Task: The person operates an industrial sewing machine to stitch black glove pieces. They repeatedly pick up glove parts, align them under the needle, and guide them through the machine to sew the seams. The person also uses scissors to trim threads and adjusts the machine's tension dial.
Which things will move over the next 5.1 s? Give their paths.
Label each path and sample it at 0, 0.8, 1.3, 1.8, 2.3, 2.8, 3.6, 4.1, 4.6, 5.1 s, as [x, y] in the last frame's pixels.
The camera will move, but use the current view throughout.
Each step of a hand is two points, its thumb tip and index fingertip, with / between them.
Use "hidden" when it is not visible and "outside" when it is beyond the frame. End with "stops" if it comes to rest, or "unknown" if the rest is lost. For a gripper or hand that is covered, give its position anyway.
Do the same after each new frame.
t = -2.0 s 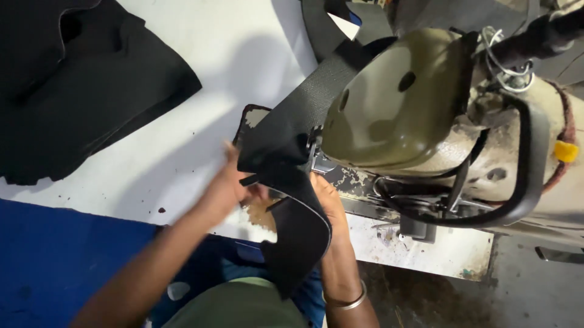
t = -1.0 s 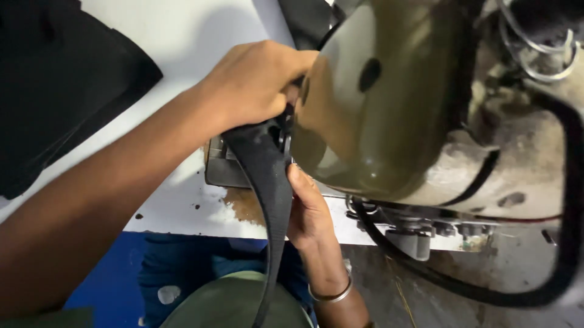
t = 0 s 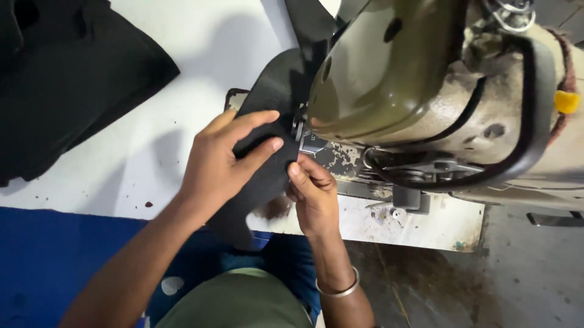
black curved fabric piece: [269, 137] [278, 108] [252, 117] stops
black curved fabric piece: [73, 77] [73, 77] [73, 77] [73, 77] [69, 54] [237, 199] [236, 207] [223, 226] [220, 231] [228, 242]
left hand: [277, 140]/[273, 110] [281, 106]/[276, 76] [186, 173]/[187, 163] [75, 153]/[75, 143] outside [225, 260]/[216, 238] [215, 257]/[213, 250] [220, 279]/[217, 259] [225, 284]/[219, 274] [219, 294]/[216, 286]
right hand: [295, 168]/[287, 153] [490, 220]/[526, 231] [329, 129]/[331, 112] [340, 108]/[343, 95] [306, 212]/[309, 198] [261, 221]/[280, 195] [231, 259]/[230, 251] [230, 250]/[243, 253] [234, 280]/[234, 268] [247, 282]/[244, 275]

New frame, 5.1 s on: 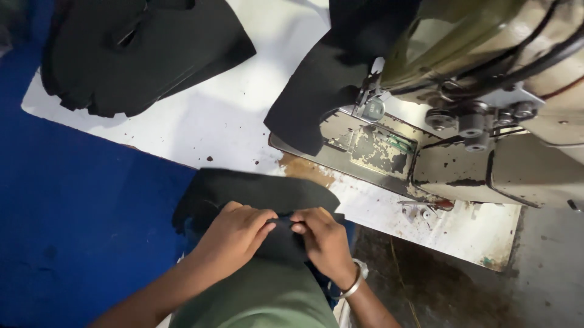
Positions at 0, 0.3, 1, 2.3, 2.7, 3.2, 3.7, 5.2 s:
black curved fabric piece: [269, 205] [289, 210] [317, 105] [320, 124] [318, 128] [320, 119] [316, 115] [335, 130]
left hand: [274, 227]/[272, 220] [314, 185]/[308, 166] [352, 89]/[354, 45] [334, 135]/[335, 133] [324, 131]/[320, 135] [307, 97]/[333, 117] [335, 132]/[333, 123] [308, 87]/[306, 97]
right hand: [296, 227]/[295, 218] [327, 205]/[326, 185] [352, 121]/[347, 113] [352, 177]/[359, 162] [347, 169]/[350, 154] [369, 187]/[348, 161] [354, 170]/[334, 151] [347, 170]/[345, 161]

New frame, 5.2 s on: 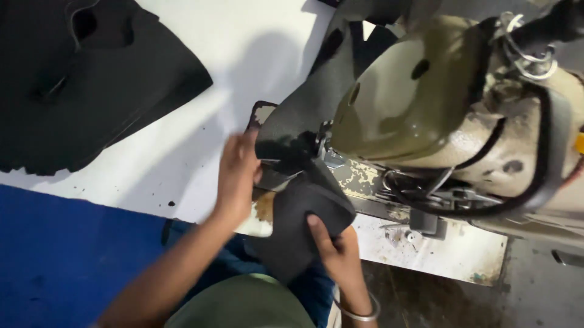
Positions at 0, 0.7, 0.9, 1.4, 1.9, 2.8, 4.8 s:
black curved fabric piece: [297, 173] [311, 177] [306, 178] [293, 168] [288, 155] [272, 156] [278, 126]
left hand: [260, 136]/[261, 144] [288, 192]/[290, 200] [300, 195]/[286, 209] [275, 124]/[281, 117] [293, 104]/[308, 92] [285, 84]/[274, 53] [325, 69]/[326, 125]
right hand: [310, 219]/[309, 208] [338, 211]/[326, 202] [317, 207]/[311, 194] [315, 171]/[295, 165] [315, 164]/[286, 166] [298, 178]/[294, 186] outside

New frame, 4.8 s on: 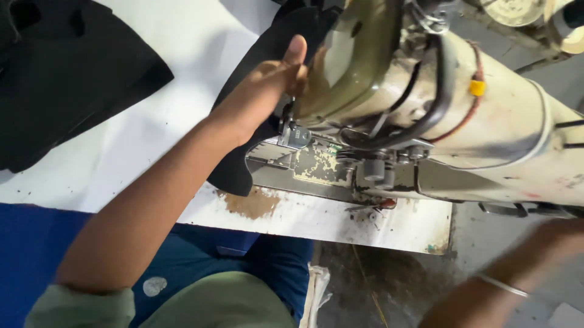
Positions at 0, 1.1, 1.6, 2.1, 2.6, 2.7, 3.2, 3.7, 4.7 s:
black curved fabric piece: [251, 91] [243, 78] stops
green thread snips: hidden hidden [343, 188] [317, 204] [293, 172] [292, 176] [334, 179] [379, 210] [379, 210]
metal bobbin cover cap: hidden [257, 130] [256, 134] [256, 181] stops
small metal bobbin case: hidden hidden hidden [260, 142] [260, 142] [260, 142] [278, 132] [220, 185] [298, 223]
left hand: [289, 49]/[294, 105] [261, 137]/[246, 93] [247, 138]/[256, 125] [240, 187]/[238, 185] [246, 211]/[241, 202] [243, 194]/[237, 185] [268, 149]/[274, 128] [242, 193]/[238, 181] [312, 227]/[321, 227]
right hand: [583, 214]/[578, 201] [322, 159]/[332, 147] [343, 196]/[340, 195] [316, 204]/[319, 200] [300, 173]/[311, 168] [292, 174]/[306, 172] [328, 178]/[348, 171] [455, 199]/[444, 196] [352, 246]/[351, 239]

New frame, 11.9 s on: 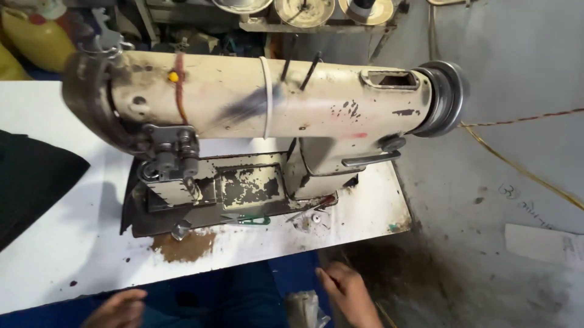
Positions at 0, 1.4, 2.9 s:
green thread snips: [249, 220] [204, 240] [184, 220]
small metal bobbin case: hidden [121, 240] [140, 178]
right hand: [321, 281]/[328, 282] [205, 243]/[215, 232] unknown

